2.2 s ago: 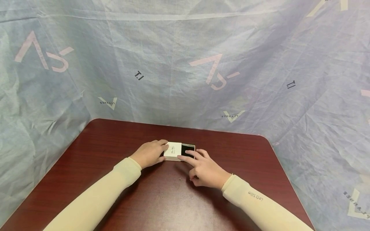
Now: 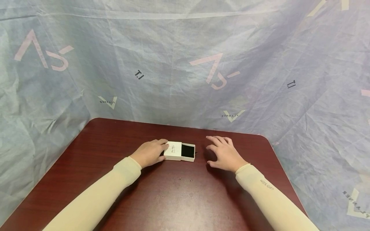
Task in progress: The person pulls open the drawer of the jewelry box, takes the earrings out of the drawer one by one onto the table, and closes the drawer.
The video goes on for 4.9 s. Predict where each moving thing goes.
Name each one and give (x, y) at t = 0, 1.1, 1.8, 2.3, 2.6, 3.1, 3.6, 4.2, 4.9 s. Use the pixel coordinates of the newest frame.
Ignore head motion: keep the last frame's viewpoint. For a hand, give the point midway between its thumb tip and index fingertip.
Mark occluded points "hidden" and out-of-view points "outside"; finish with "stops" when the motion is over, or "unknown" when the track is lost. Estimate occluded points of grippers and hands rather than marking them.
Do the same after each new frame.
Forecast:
right hand: (208, 156) (196, 154) (195, 154) (194, 154) (193, 154) (192, 154) (191, 154) (190, 153) (188, 153)

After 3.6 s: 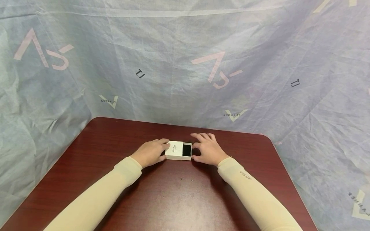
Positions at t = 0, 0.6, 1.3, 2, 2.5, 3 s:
right hand: (193, 154) (191, 153) (190, 153) (187, 153) (186, 153) (183, 152)

